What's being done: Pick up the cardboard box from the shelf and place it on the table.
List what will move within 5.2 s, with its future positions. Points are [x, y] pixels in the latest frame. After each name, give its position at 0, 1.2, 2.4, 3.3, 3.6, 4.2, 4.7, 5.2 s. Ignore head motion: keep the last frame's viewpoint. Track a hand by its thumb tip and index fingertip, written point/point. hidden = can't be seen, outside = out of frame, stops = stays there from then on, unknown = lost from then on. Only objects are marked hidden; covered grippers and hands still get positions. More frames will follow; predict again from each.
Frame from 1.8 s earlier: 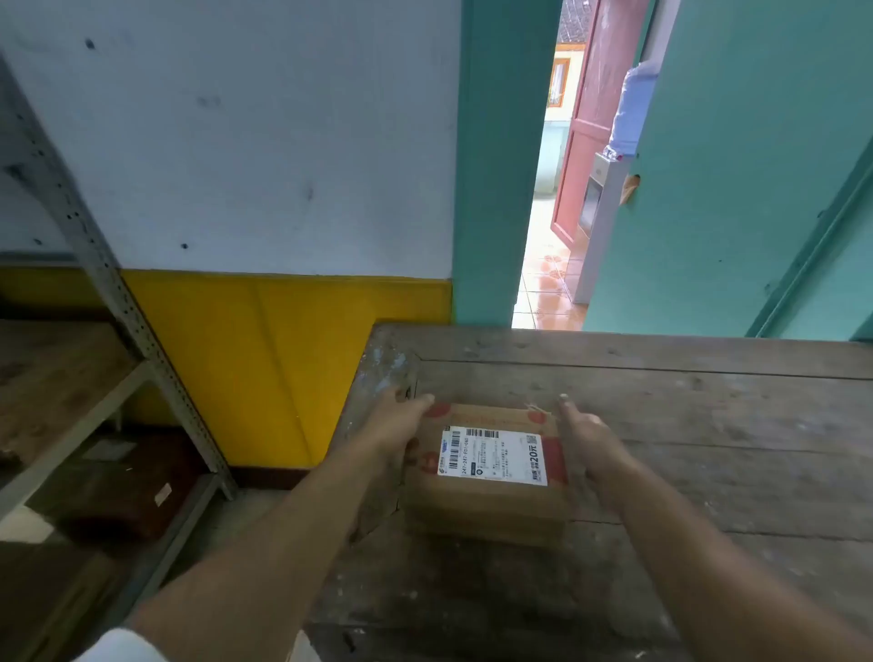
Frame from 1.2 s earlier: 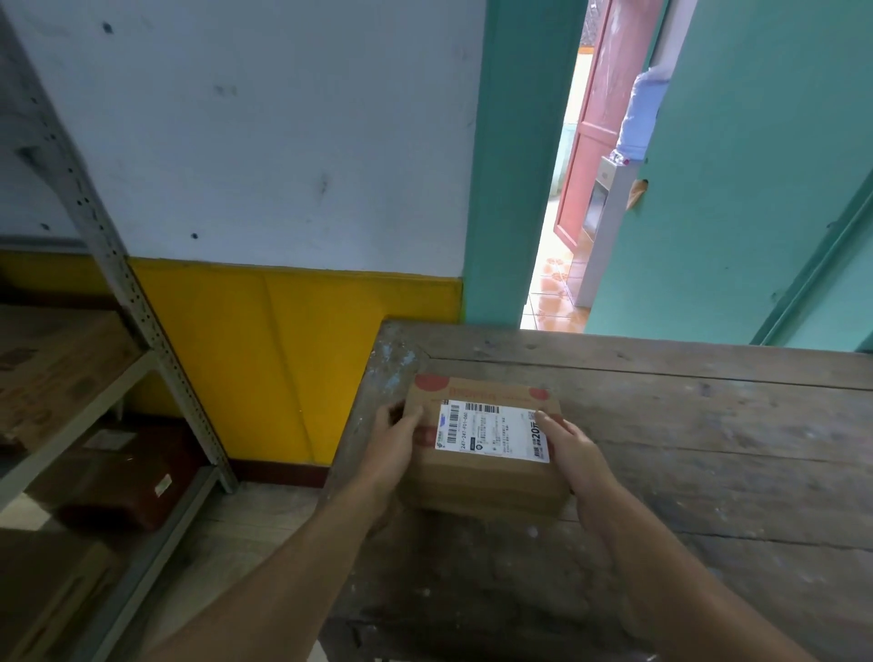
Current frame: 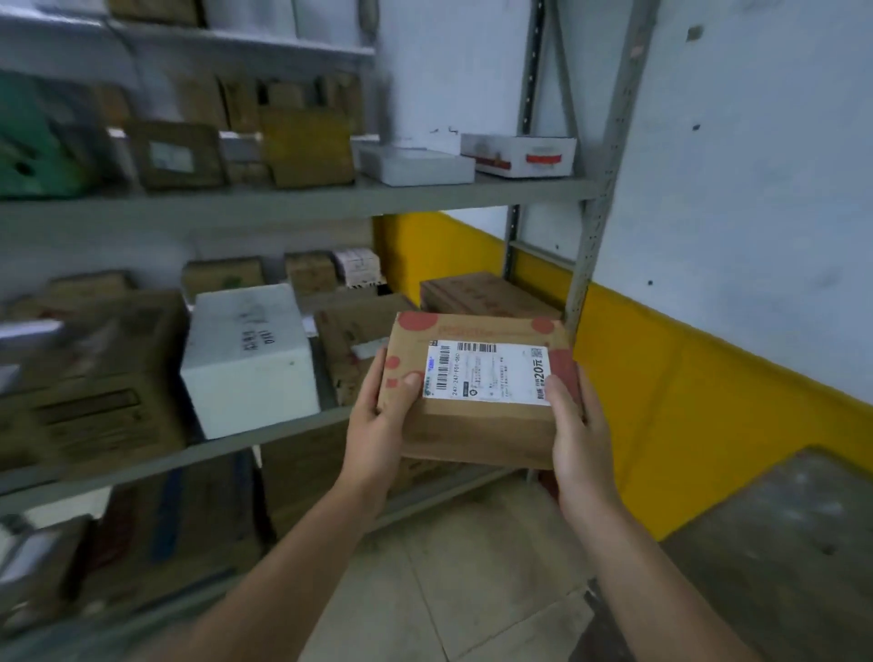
cardboard box with red dots: [479, 388] outside hidden hidden hidden hidden hidden hidden
right hand: [549, 374]/[560, 353] outside unknown

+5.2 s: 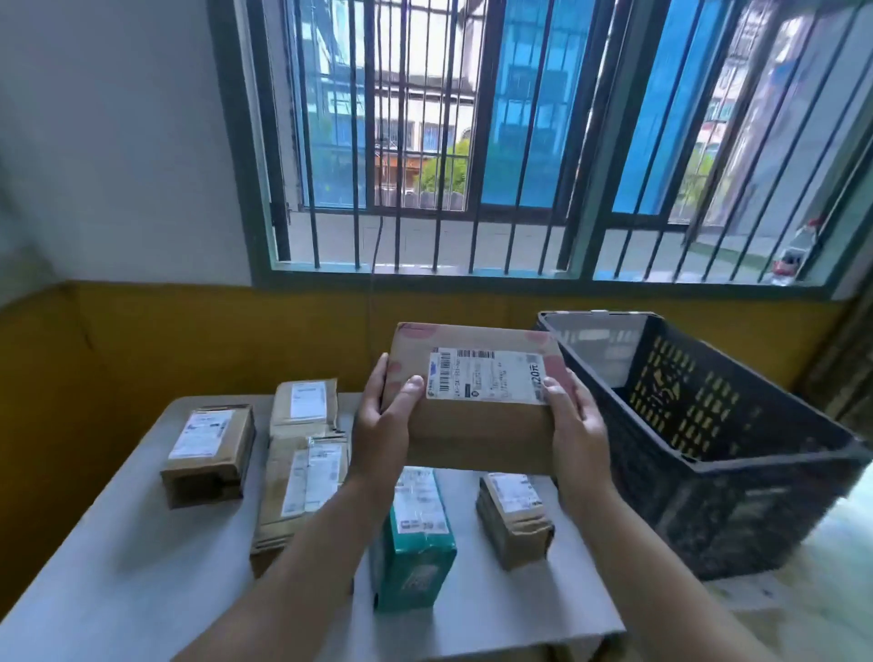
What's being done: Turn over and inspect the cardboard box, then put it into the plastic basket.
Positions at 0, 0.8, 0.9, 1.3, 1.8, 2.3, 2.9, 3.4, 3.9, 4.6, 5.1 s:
cardboard box with red dots: [477, 396] [485, 331] [485, 333] [489, 331] [477, 334] [471, 332] stops
left hand: [410, 372]/[386, 349] [441, 320]/[423, 313] [443, 322]/[424, 315] [462, 319]/[450, 328] [449, 332]/[439, 327] [449, 326]/[423, 315] [446, 326]/[427, 318] [436, 306]/[426, 316] [440, 317]/[424, 320] [433, 320]/[421, 315] [432, 316]/[418, 311]
right hand: [551, 378]/[560, 365] [528, 313]/[532, 310] [521, 317]/[528, 313] [524, 318]/[528, 309] [507, 323]/[506, 323] [492, 322]/[501, 320] [493, 328]/[503, 321] [489, 327]/[502, 322] [498, 320]/[509, 320] [496, 328]/[500, 324] [494, 326]/[504, 323]

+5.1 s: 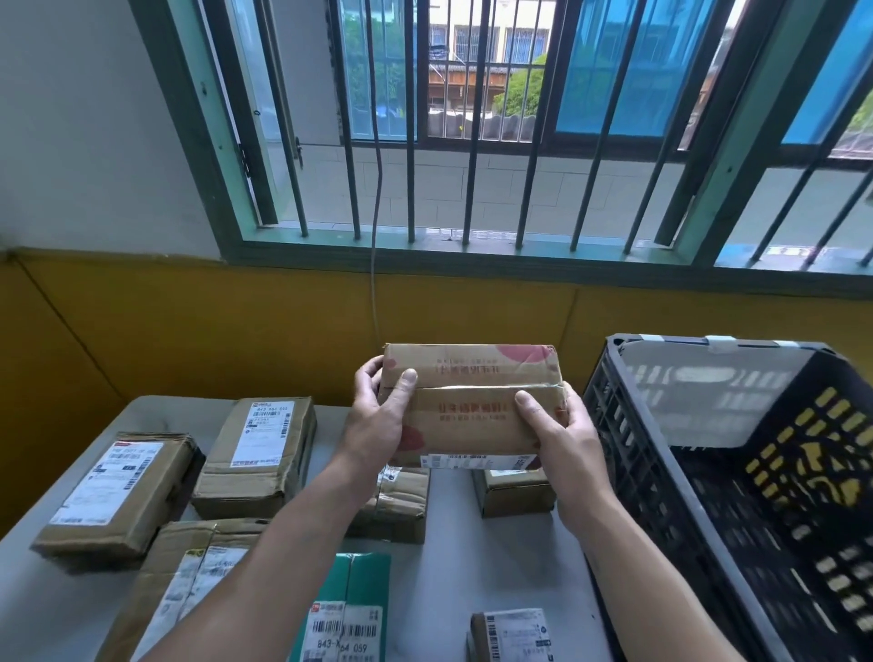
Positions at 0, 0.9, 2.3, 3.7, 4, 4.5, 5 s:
cardboard box with red dots: [472, 405] [479, 415] [473, 418] [478, 411] [477, 417] [476, 426] [480, 426]
left hand: [408, 367]/[390, 349] [418, 361]/[405, 360] [422, 378]/[419, 370] [430, 380]/[402, 357] [419, 377]/[395, 364] [406, 369]/[401, 369] [405, 366]/[395, 354]
right hand: [520, 391]/[544, 372] [520, 388]/[546, 375] [533, 378]/[550, 373] [524, 391]/[548, 380] [521, 400]/[552, 384] [529, 389]/[550, 382] [540, 374]/[550, 370]

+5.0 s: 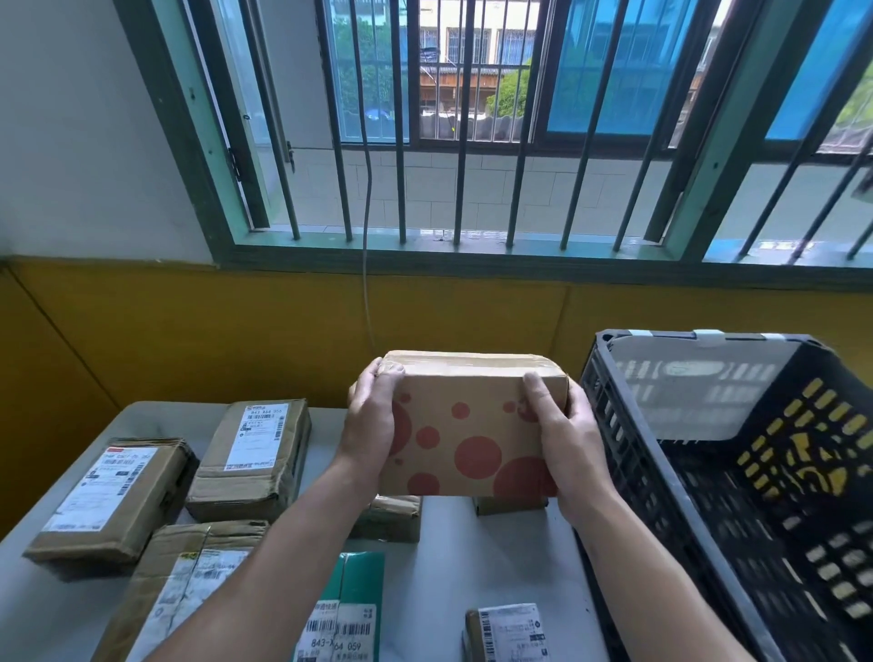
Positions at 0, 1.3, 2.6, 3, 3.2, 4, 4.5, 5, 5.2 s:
cardboard box with red dots: [471, 423] [480, 443] [481, 416] [477, 418] [467, 424] [462, 417] [461, 396] [463, 392] [465, 382]
left hand: [395, 364]/[387, 354] [425, 404]/[419, 391] [457, 391]/[446, 375] [457, 383]/[435, 352] [450, 376]/[431, 365] [430, 349]/[420, 345] [445, 344]/[418, 338] [440, 365]/[410, 344] [447, 363]/[420, 344]
right hand: [529, 370]/[540, 366] [565, 371]/[592, 371] [499, 375]/[540, 348] [486, 385]/[525, 351] [480, 395]/[509, 357] [481, 382]/[500, 359] [501, 365]/[500, 353] [492, 383]/[507, 364] [492, 395]/[505, 363]

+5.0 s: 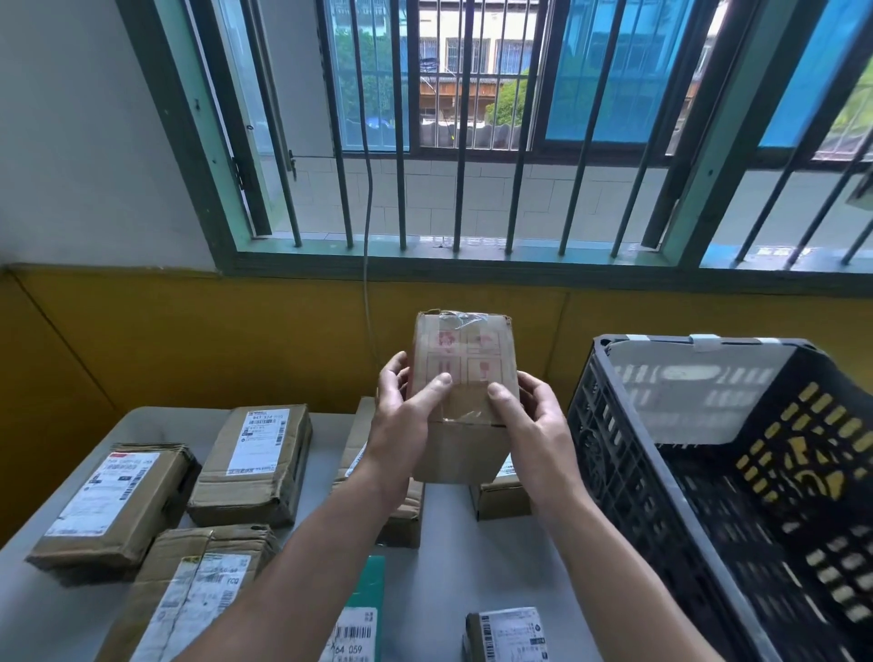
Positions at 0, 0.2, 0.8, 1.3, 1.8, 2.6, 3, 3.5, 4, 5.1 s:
cardboard box with red dots: [462, 396] [464, 386] [468, 404] [468, 411] [466, 409] [468, 406] [472, 407] [471, 423] [473, 436] [472, 415]
left hand: [440, 369]/[411, 348] [447, 367]/[421, 349] [447, 369]/[422, 351] [441, 359]/[420, 359] [452, 367]/[425, 365] [452, 387]/[420, 370] [450, 381]/[423, 372] [444, 379]/[425, 371] [435, 367]/[426, 365] [428, 363]/[403, 347]
right hand: [491, 386]/[506, 368] [491, 399]/[504, 367] [493, 384]/[508, 367] [501, 378]/[511, 372] [503, 382]/[511, 373] [493, 398]/[508, 388] [494, 392]/[514, 391] [493, 387]/[511, 385] [499, 377]/[510, 383] [516, 382]/[507, 374]

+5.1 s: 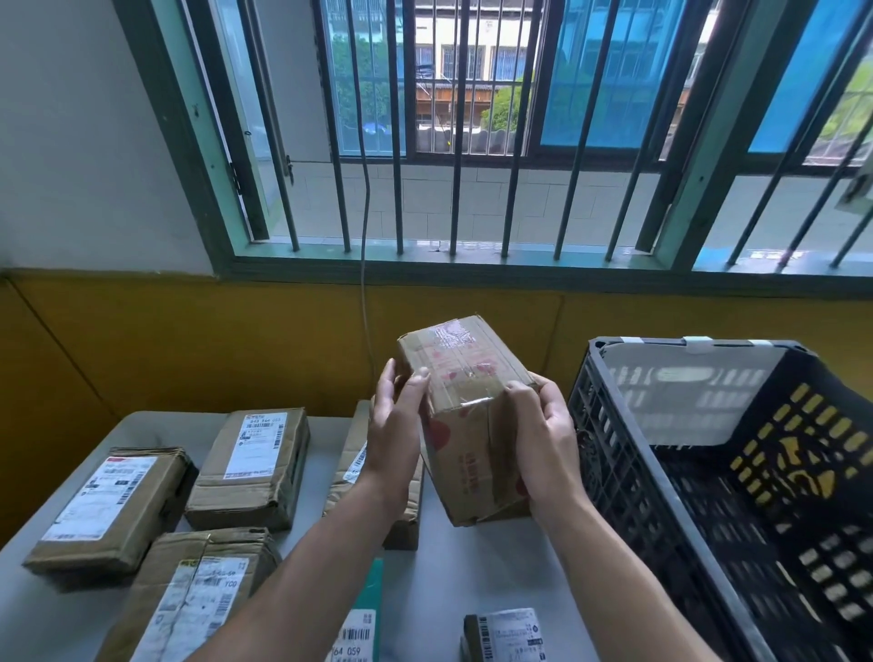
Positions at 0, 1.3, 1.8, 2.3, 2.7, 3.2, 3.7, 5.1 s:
cardboard box with red dots: [468, 416] [456, 410] [466, 424] [469, 430] [461, 416] [466, 398] [467, 399] [481, 404]
left hand: [425, 365]/[400, 350] [411, 364]/[407, 347] [407, 362]/[414, 362] [416, 364]/[423, 345] [441, 369]/[391, 383] [447, 378]/[458, 401] [483, 423]/[417, 369] [413, 392]/[366, 365]
right hand: [511, 384]/[503, 376] [500, 389]/[498, 378] [498, 392]/[496, 374] [482, 386]/[517, 352] [513, 384]/[520, 378] [502, 406]/[521, 376] [520, 365]/[550, 339] [542, 364]/[559, 352]

